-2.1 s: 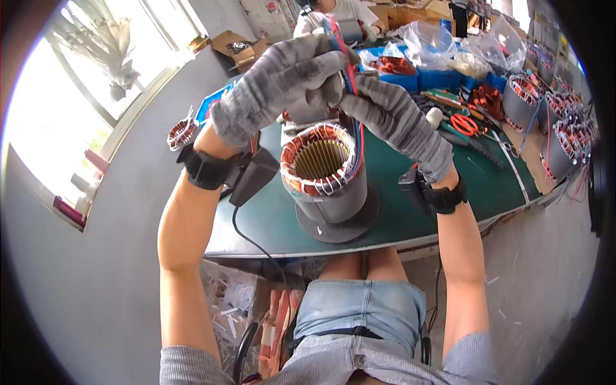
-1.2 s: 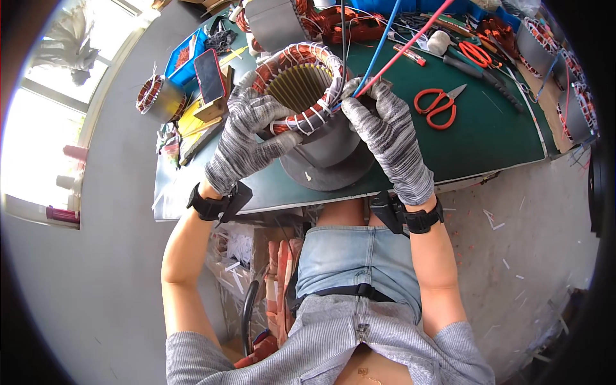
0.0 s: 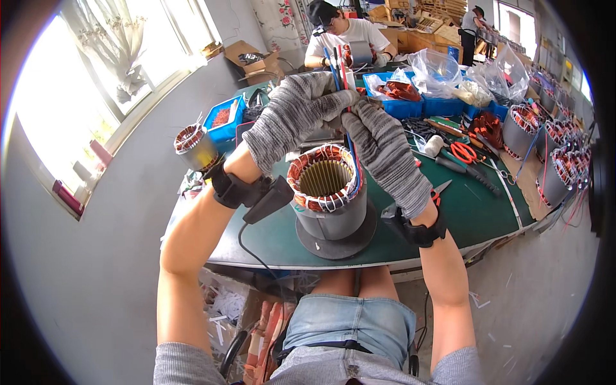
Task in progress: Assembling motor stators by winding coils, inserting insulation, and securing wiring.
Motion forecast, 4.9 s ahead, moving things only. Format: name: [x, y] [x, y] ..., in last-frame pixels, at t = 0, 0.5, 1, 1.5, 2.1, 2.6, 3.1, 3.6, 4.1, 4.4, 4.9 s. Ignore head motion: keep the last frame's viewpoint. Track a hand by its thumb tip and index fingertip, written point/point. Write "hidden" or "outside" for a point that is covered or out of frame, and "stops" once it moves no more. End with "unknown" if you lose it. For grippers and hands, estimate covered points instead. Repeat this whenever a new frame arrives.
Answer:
copper-wound stator with red and blue leads: [328, 193] [328, 193] [328, 193] [328, 193] [332, 199] [324, 217] [322, 210] [319, 183] [338, 219] [326, 213] [326, 213]
beige stepped forming plug: hidden [316, 80] [316, 80] [316, 80] [316, 80] [316, 80] [316, 80] [316, 80] [313, 88] [337, 43] [315, 165]
left hand: [348, 105]/[350, 102] [259, 213]/[260, 200] [268, 254]/[274, 235] [270, 260]/[273, 255] [311, 200]/[306, 184] [316, 193]/[307, 191] [298, 183]/[280, 168] [309, 148]/[319, 149] [300, 208]/[296, 194] [264, 234]/[268, 223] [243, 204]/[251, 198]
right hand: [344, 123]/[352, 110] [400, 209]/[397, 203] [408, 246]/[403, 238] [402, 240]/[401, 227] [382, 184]/[371, 198] [335, 183]/[331, 163] [331, 181]/[326, 168] [354, 76]/[346, 72] [318, 82]/[318, 69] [360, 34]/[357, 15] [330, 184]/[319, 140]

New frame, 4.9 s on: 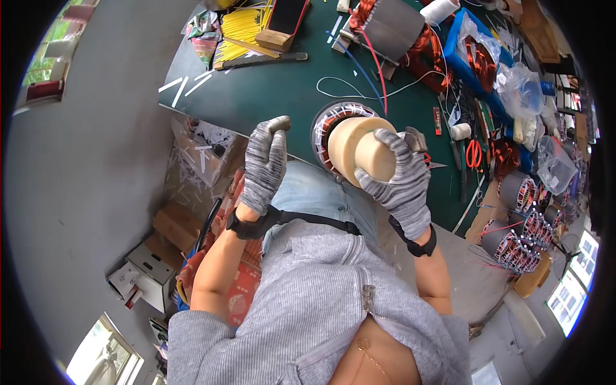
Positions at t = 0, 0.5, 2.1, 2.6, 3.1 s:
beige stepped forming plug: [363, 151] [355, 143] [337, 138] [338, 137] [361, 135]
long cream-colored beating stick: [523, 129] [523, 129] [523, 129] [517, 152] [453, 202]
left hand: [278, 132]/[287, 122] [383, 175]/[404, 148] [336, 171]/[347, 150] [325, 169]/[344, 155] [374, 109]/[387, 74]
right hand: [363, 170]/[381, 133] [368, 160]/[355, 136] [491, 121]/[499, 115] [510, 166]/[506, 164] [431, 213]/[433, 198]

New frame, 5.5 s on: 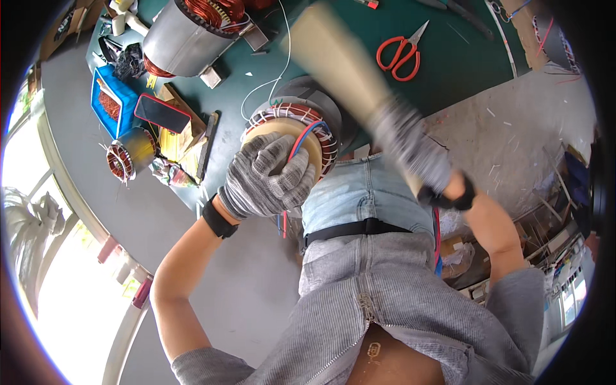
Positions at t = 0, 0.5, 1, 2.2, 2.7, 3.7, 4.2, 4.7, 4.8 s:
copper-wound stator with red and blue leads: [300, 125] [304, 130] [305, 131] [306, 133] [315, 136] [310, 125] [312, 121] [314, 112] [307, 120]
beige stepped forming plug: [286, 146] [295, 159] [294, 159] [300, 163] [303, 166] [305, 153] [310, 150] [313, 143] [307, 148]
long cream-colored beating stick: [356, 91] [423, 65] [344, 112] [376, 79] [354, 128] [430, 74] [362, 123] [369, 131] [361, 128]
left hand: [294, 186]/[305, 172] [301, 197]/[307, 170] [298, 197]/[306, 172] [313, 177]/[301, 154] [316, 173]/[286, 153] [321, 176]/[319, 153] [320, 185]/[322, 155] [320, 165]/[319, 131] [317, 164]/[316, 132]
right hand: [364, 133]/[371, 105] [403, 121]/[393, 103] [376, 130]/[380, 110] [401, 107]/[397, 104] [387, 156]/[387, 137] [420, 115]/[406, 102] [393, 157]/[384, 132] [384, 147]/[389, 126] [390, 146]/[387, 129]

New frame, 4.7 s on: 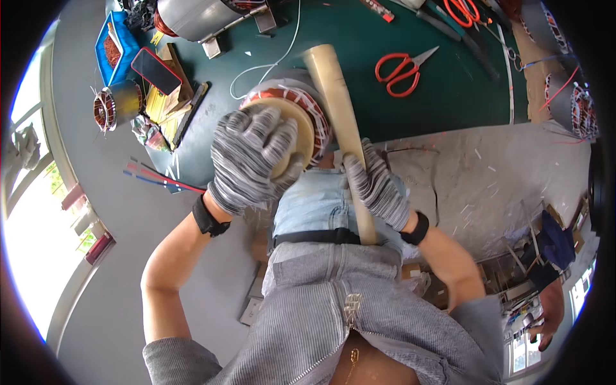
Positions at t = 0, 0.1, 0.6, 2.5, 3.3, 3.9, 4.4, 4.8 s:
copper-wound stator with red and blue leads: [294, 104] [285, 109] [295, 101] [281, 108] [276, 112] [267, 127] [267, 127] [274, 115]
beige stepped forming plug: [284, 133] [277, 136] [279, 127] [264, 126] [255, 129] [157, 181] [188, 167] [188, 171]
long cream-colored beating stick: [345, 135] [337, 130] [359, 104] [344, 121] [325, 135] [388, 53] [396, 60] [403, 67]
left hand: [287, 157]/[292, 123] [284, 155]/[289, 123] [281, 136]/[274, 107] [265, 141]/[260, 107] [261, 128]/[229, 109] [146, 199]/[122, 179] [197, 167]/[175, 162] [327, 124]/[318, 117]
right hand: [357, 155]/[366, 135] [363, 155]/[365, 139] [361, 148]/[360, 145] [361, 159]/[358, 138] [331, 158]/[332, 146] [404, 82]/[420, 64] [408, 72]/[415, 48] [355, 118]/[350, 115]

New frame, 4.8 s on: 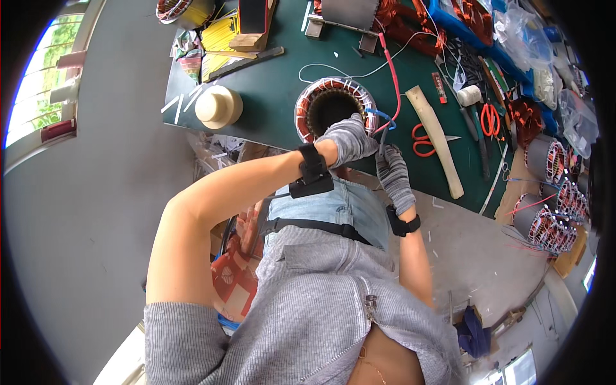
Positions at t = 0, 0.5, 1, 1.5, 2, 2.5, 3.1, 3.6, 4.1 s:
copper-wound stator with red and blue leads: [335, 112] [313, 97] [338, 100] [345, 127] [345, 127] [345, 127] [345, 127] [346, 128] [343, 132]
long cream-colored beating stick: [436, 141] [436, 141] [436, 141] [436, 141] [432, 129] [415, 100] [403, 92] stops
white-headed mallet with green handle: [475, 117] [475, 117] [475, 117] [475, 117] [475, 117] [475, 117] [483, 106] [415, 85] [373, 154]
left hand: [369, 144]/[363, 136] [321, 110]/[312, 109] [309, 136]/[314, 144] [267, 156]/[276, 150] [224, 105]/[206, 87] [225, 101]/[211, 81] [301, 112]/[302, 87] [300, 119]/[300, 95] [320, 117]/[326, 96]
right hand: [379, 153]/[377, 149] [369, 122]/[355, 120] [337, 89]/[355, 105] [380, 160]/[380, 149] [444, 163]/[454, 150] [436, 125]/[441, 106] [495, 143]/[498, 131] [444, 152]/[437, 147] [441, 180]/[433, 169]

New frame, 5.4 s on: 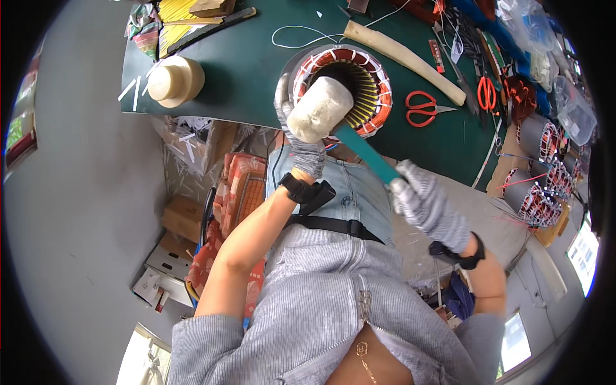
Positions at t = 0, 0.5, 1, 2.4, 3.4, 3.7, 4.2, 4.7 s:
copper-wound stator with red and blue leads: [345, 91] [342, 90] [333, 89] [333, 89] [333, 89] [333, 89] [335, 85] [332, 93]
beige stepped forming plug: [175, 81] [175, 81] [175, 81] [338, 89] [344, 94] [341, 94] [345, 98] [336, 105]
long cream-colored beating stick: [406, 60] [406, 60] [406, 60] [406, 60] [406, 60] [416, 61] [435, 58] [422, 62]
white-headed mallet with green handle: [346, 133] [422, 91] [357, 117] [420, 102] [474, 85] [486, 90] stops
left hand: [311, 100]/[287, 79] [288, 85]/[287, 68] [271, 100]/[271, 86] [345, 110]/[348, 68] [344, 135]/[356, 104] [340, 134]/[347, 110] [338, 140]/[362, 122] [314, 148]/[336, 142]
right hand: [396, 201]/[390, 178] [425, 171]/[406, 169] [385, 186]/[382, 189] [416, 128]/[425, 128] [461, 112]/[471, 110] [401, 74]/[411, 52] [423, 96]/[412, 94] [406, 101]/[405, 93]

